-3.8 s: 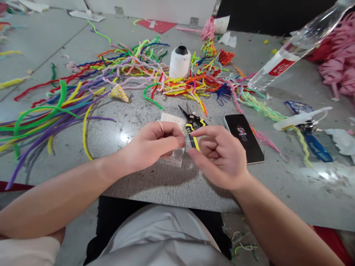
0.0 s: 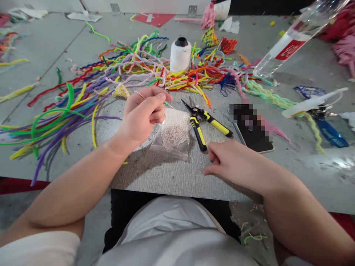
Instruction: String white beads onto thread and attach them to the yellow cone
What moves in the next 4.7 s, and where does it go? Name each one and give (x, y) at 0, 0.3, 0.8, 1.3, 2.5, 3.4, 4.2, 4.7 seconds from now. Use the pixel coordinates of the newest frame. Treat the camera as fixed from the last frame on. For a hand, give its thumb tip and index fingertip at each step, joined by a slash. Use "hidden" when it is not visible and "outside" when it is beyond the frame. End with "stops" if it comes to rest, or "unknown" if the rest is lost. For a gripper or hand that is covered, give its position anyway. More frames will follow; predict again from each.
white beading thread: (142, 96) (143, 97) (151, 102) (162, 121) (164, 130) (161, 136) (158, 143) (159, 146)
left hand: (170, 96)/(168, 102) (170, 97)/(169, 104) (181, 110)/(171, 112) (188, 136)/(184, 133) (192, 141)/(194, 145) (196, 140)/(195, 146) (195, 143)/(194, 152) (191, 146)/(193, 153)
right hand: (205, 169)/(214, 164) (202, 169)/(206, 172) (204, 161)/(206, 169) (188, 151)/(192, 145) (202, 127)/(201, 133) (200, 139)/(206, 137) (203, 142)/(209, 139) (202, 147)/(211, 139)

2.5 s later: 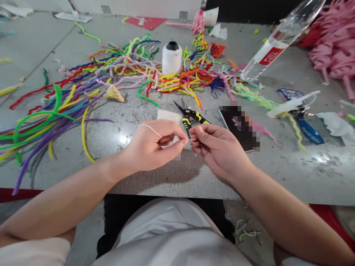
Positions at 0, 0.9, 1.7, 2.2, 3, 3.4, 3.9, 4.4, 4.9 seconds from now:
white beading thread: (155, 132) (152, 137) (150, 145) (150, 147) (151, 145) (153, 143) (157, 139) (159, 136) (163, 132)
left hand: (184, 142)/(185, 146) (186, 141)/(186, 147) (185, 144)/(184, 152) (182, 147)/(183, 153) (183, 147)/(186, 152) (183, 146)/(186, 152) (187, 152)/(189, 153) (185, 154)/(186, 156) (188, 151)/(187, 153)
right hand: (192, 128)/(192, 134) (190, 139)/(196, 137) (193, 142)/(198, 140) (192, 147)/(200, 139) (188, 149)/(199, 140) (187, 151)/(195, 141) (185, 154)/(193, 145) (184, 151)/(188, 151) (188, 145)/(184, 151)

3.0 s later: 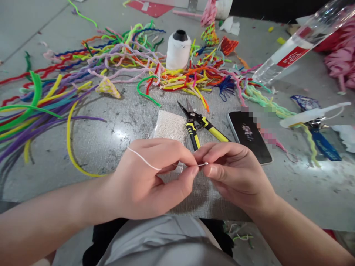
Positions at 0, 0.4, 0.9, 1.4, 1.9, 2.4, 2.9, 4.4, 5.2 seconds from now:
white beading thread: (149, 163) (151, 160) (158, 153) (160, 148) (164, 143) (165, 141) (164, 141) (202, 155) (212, 153)
left hand: (191, 167)/(195, 175) (191, 164)/(194, 174) (195, 173)/(198, 174) (192, 174)/(193, 177) (195, 169)/(193, 170) (195, 164)/(192, 168) (196, 162)/(191, 167) (195, 157)/(191, 163) (193, 163)/(186, 165)
right hand: (199, 173)/(216, 163) (197, 175)/(210, 163) (193, 177)/(208, 170) (191, 171)/(198, 175) (196, 162)/(191, 172) (196, 159)/(193, 168) (195, 159)/(197, 166) (208, 151)/(218, 158) (255, 125)/(261, 137)

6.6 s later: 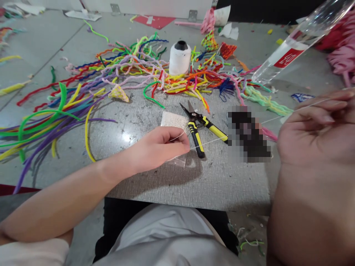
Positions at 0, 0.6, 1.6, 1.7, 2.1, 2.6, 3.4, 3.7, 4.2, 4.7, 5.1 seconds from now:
white beading thread: (217, 140) (208, 150) (194, 169) (192, 171) (191, 170) (189, 169) (180, 163) (174, 159) (196, 153) (199, 154) (201, 153)
left hand: (190, 150)/(183, 154) (195, 142)/(191, 143) (213, 164)/(199, 158) (211, 161)/(195, 159) (204, 158)/(188, 157) (204, 166)/(188, 164) unknown
right hand: (323, 100)/(349, 95) (276, 115)/(293, 120) (200, 139)/(204, 134) (200, 141)/(203, 131) (204, 143)/(214, 128) (212, 137)/(211, 138) (177, 173)/(176, 175) (179, 154)/(178, 155) (179, 153)/(172, 154) (175, 152)/(169, 155) (172, 152)/(167, 154)

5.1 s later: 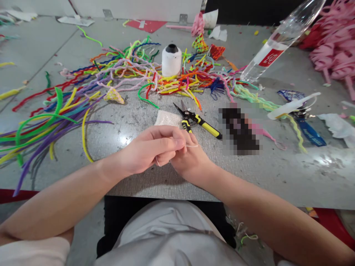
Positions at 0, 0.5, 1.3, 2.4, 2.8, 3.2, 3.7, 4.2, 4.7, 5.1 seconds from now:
white beading thread: (190, 146) (193, 152) (171, 150) (162, 143) (163, 144) (164, 142) (163, 156) (162, 156) stops
left hand: (190, 146)/(179, 154) (198, 155)/(191, 158) (197, 166)/(190, 161) (194, 160)/(182, 157) (195, 164)/(183, 158) (191, 160)/(181, 156) (184, 142)/(176, 144) (182, 142)/(177, 143) stops
right hand: (167, 150)/(163, 152) (160, 153)/(160, 153) (161, 152)/(162, 156) (177, 155)/(171, 156) (171, 153)/(166, 155) (173, 152)/(168, 155) (186, 147)/(183, 151) (173, 170)/(173, 173) (170, 183)/(166, 191) (177, 182)/(177, 193)

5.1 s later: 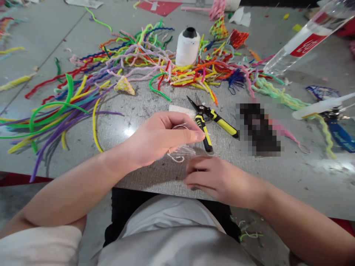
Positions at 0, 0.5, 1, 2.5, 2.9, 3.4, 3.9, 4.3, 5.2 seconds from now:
white beading thread: (177, 154) (176, 153) (180, 154) (183, 137) (189, 141) (191, 141) (209, 151) (210, 146) (186, 153)
left hand: (206, 139)/(200, 140) (205, 139)/(199, 141) (207, 141)/(200, 143) (202, 148)/(196, 152) (208, 158)/(199, 159) (208, 152)/(196, 156) (208, 152)/(208, 165) (210, 149)/(199, 161) (210, 159)/(206, 167)
right hand: (190, 180)/(189, 191) (190, 176)/(190, 183) (200, 168)/(202, 175) (217, 131)/(216, 139) (206, 152)/(206, 148) (210, 140)/(208, 156) (215, 137)/(221, 163) (214, 148)/(211, 139) (213, 140)/(226, 165)

